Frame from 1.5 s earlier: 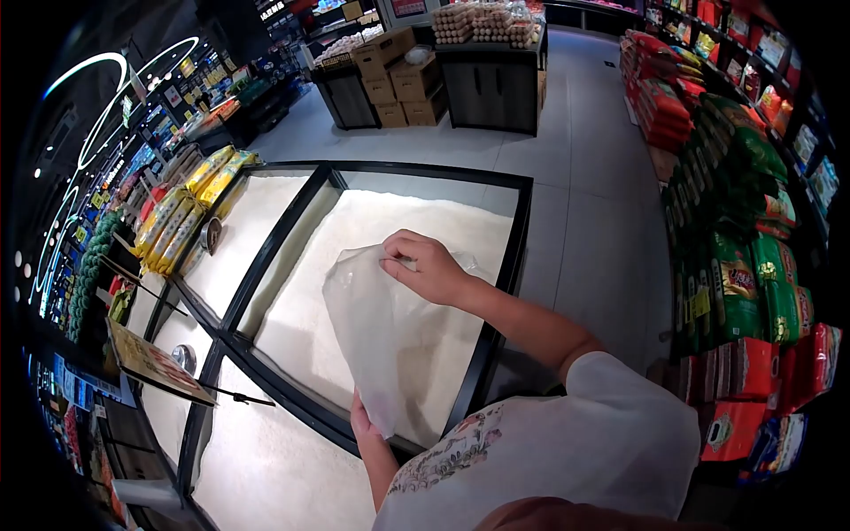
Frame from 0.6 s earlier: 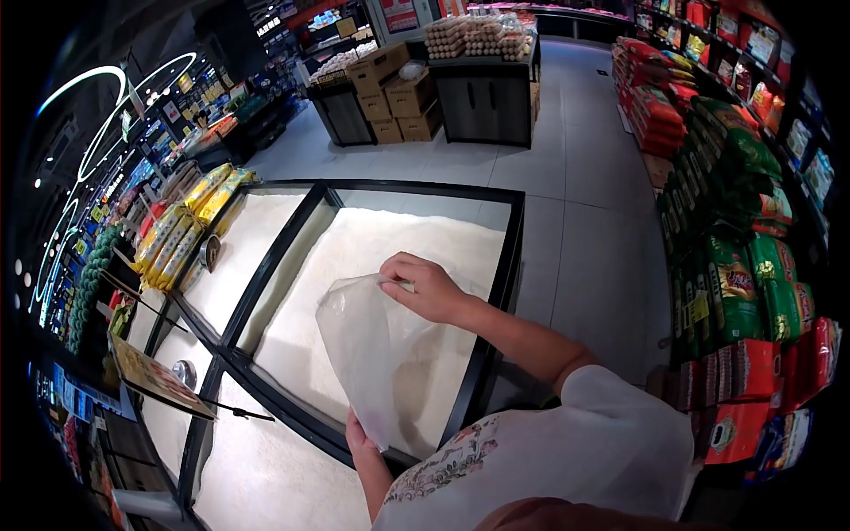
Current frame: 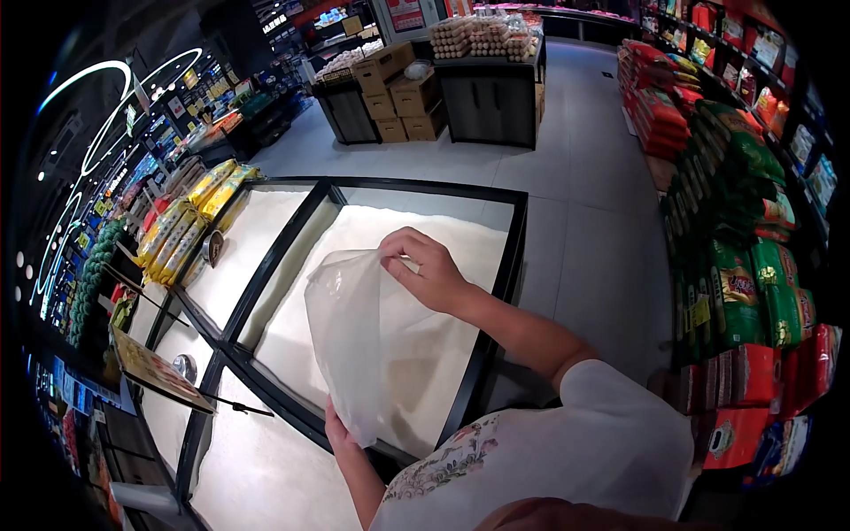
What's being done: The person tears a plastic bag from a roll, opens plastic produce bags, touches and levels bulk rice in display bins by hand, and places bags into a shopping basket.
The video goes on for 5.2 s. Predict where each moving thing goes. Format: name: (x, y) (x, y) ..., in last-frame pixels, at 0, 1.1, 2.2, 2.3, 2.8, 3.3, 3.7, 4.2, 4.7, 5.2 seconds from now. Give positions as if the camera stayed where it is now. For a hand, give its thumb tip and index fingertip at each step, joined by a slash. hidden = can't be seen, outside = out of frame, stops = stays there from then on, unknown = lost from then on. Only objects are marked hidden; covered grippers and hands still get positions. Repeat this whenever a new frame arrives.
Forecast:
clear plastic produce bag: (348, 332) (322, 349) (396, 366) (388, 365) (400, 378) (575, 250) (639, 421) (591, 468) (571, 469) (600, 487)
left hand: (332, 398)/(345, 386) (297, 387)/(284, 385) (321, 422)/(266, 437) (338, 410)/(286, 414) (411, 408)/(379, 368) (455, 428)/(437, 404) (472, 430)/(465, 404) (468, 428)/(468, 402) (468, 425)/(468, 401) (453, 428)/(445, 404)
right hand: (385, 268)/(386, 263) (413, 363)/(410, 303) (450, 308)/(452, 299) (427, 322)/(428, 308) (423, 401)/(405, 374) (618, 303)/(617, 296) (669, 462)/(666, 459) (633, 472)/(635, 469) (597, 474)/(596, 472) (572, 404)/(585, 400)

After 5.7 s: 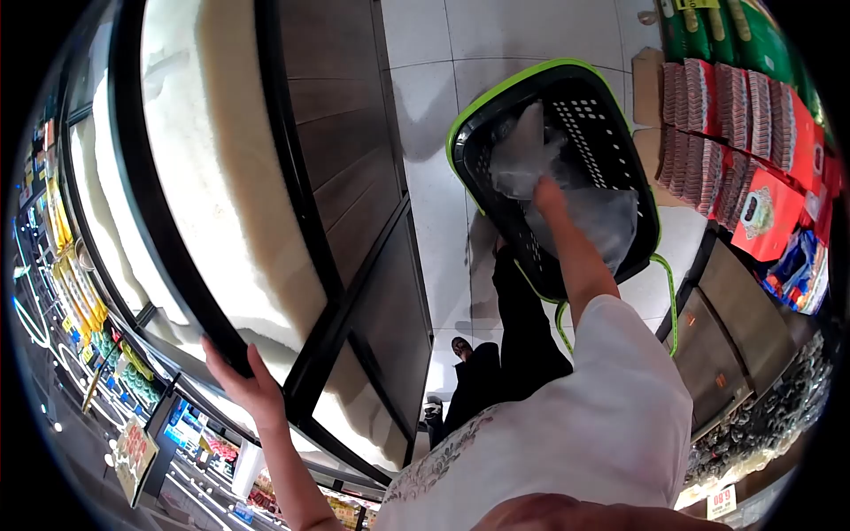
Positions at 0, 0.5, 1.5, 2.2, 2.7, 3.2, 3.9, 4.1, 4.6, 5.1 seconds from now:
clear plastic bag with a little rice: (522, 154) (568, 231) outside outside outside outside (204, 514) (190, 513) (200, 408) (292, 392)
left hand: (245, 349)/(204, 337) (246, 357)/(203, 346) outside outside outside outside outside (234, 516)/(198, 497) (229, 466)/(227, 448) (288, 443)/(284, 431)
right hand: (537, 188)/(537, 185) (601, 263)/(586, 256) unknown

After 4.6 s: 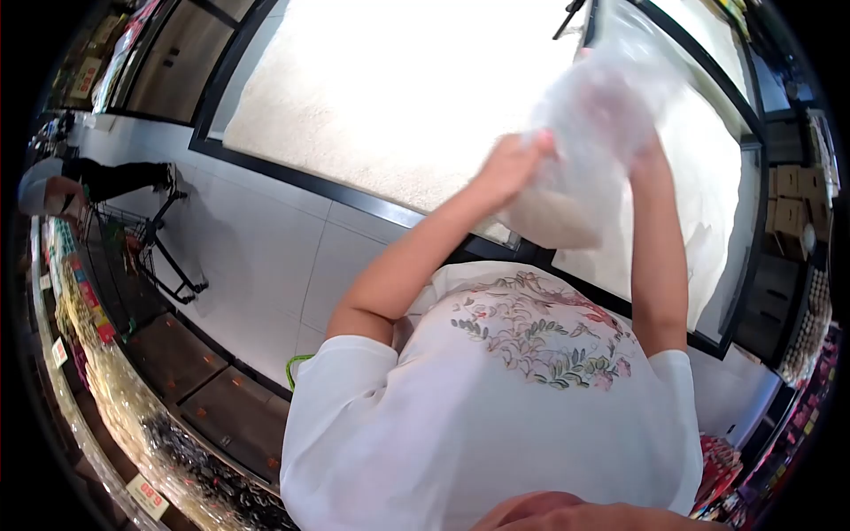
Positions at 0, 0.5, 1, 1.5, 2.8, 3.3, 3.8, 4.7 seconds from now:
clear plastic bag with a little rice: (591, 139) (449, 122) (440, 114) (435, 108) (421, 96) (423, 96) (417, 99) (414, 104)
left hand: (548, 135)/(554, 146) (391, 74)/(406, 76) (411, 154)/(406, 156) (410, 149)/(409, 141) (380, 124)/(380, 117) (374, 124)/(375, 124) (362, 126)/(364, 120) (362, 141)/(361, 140)
right hand: (610, 81)/(588, 72) (509, 115)/(492, 118) (500, 157)/(502, 157) (480, 164)/(492, 163) (490, 150)/(505, 138) (503, 154)/(511, 168) (499, 153)/(507, 166) (487, 152)/(495, 169)

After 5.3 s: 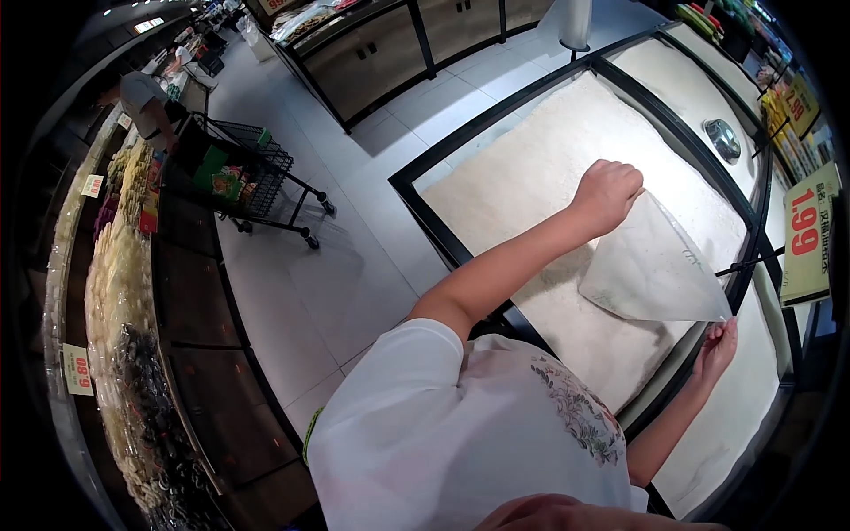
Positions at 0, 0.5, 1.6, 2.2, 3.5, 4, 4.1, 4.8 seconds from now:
clear plastic bag with a little rice: (651, 269) (663, 284) (641, 288) (634, 265) (505, 231) (508, 238) stops
left hand: (641, 190)/(633, 191) (658, 185)/(645, 185) (638, 204)/(628, 207) (650, 291)/(665, 300) (494, 236)/(486, 236) stops
right hand: (736, 320)/(726, 327) (763, 349)/(752, 352) (735, 328)/(727, 338) (693, 306)/(692, 309) (560, 294)/(562, 277) (613, 242)/(614, 226) (634, 242)/(636, 227) (635, 295)/(648, 286)

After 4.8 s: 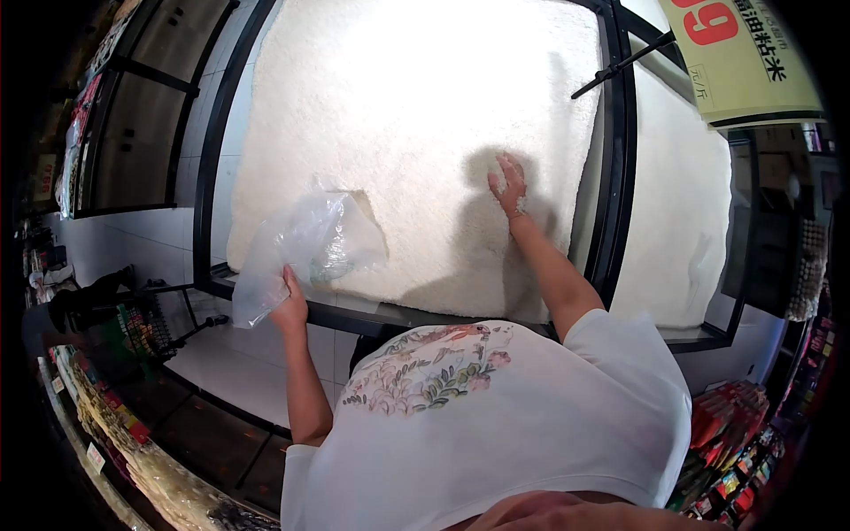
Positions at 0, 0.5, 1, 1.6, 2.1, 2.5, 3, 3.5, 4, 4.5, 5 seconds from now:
clear plastic bag with a little rice: (308, 248) (305, 245) (304, 243) (300, 246) (290, 261) (246, 257) (224, 249) (234, 249) (229, 256) (163, 232) (223, 208)
left hand: (289, 268)/(287, 271) (290, 270)/(285, 271) (289, 273)/(290, 276) (291, 273)/(290, 277) (280, 278)/(289, 276) (208, 276)/(214, 269) (210, 270)/(206, 258) (213, 274)/(208, 263) (206, 274)/(202, 263) (133, 256)/(147, 229) (212, 230)/(214, 221)
right hand: (490, 176)/(498, 158) (406, 261)/(396, 245) (511, 65)/(524, 48) (373, 128)/(371, 106) (429, 253)/(419, 232) (477, 210)/(489, 189) (466, 124)/(492, 120) (327, 51)/(332, 36) (280, 196)/(273, 175) (365, 220)/(362, 192) (327, 233)/(324, 211)

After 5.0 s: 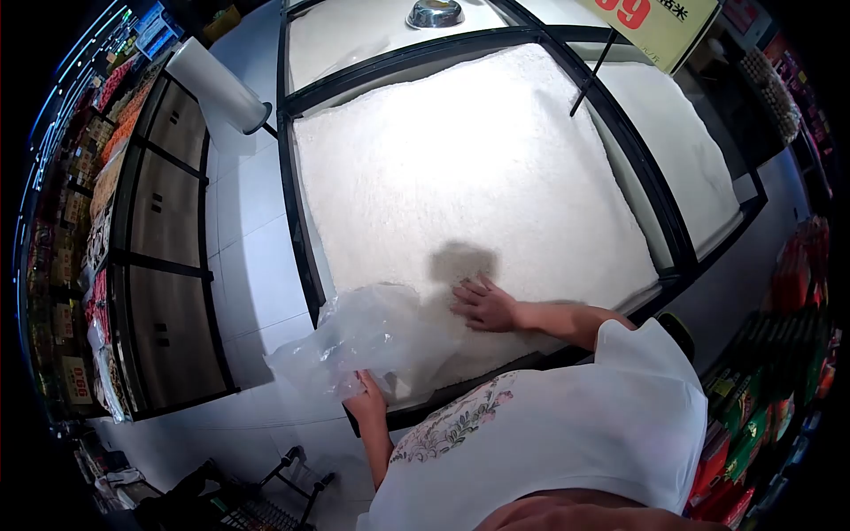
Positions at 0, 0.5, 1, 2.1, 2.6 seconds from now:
clear plastic bag with a little rice: (361, 342) (350, 330) (355, 326) (515, 246) (605, 234)
left hand: (361, 368)/(354, 360) (346, 354)/(337, 349) (350, 348)/(346, 350) (517, 358)/(498, 330) (496, 325)/(481, 313)
right hand: (471, 320)/(458, 303) (424, 214)/(415, 200) (545, 224)/(558, 204) (534, 280)/(533, 263) (633, 249)/(619, 237)

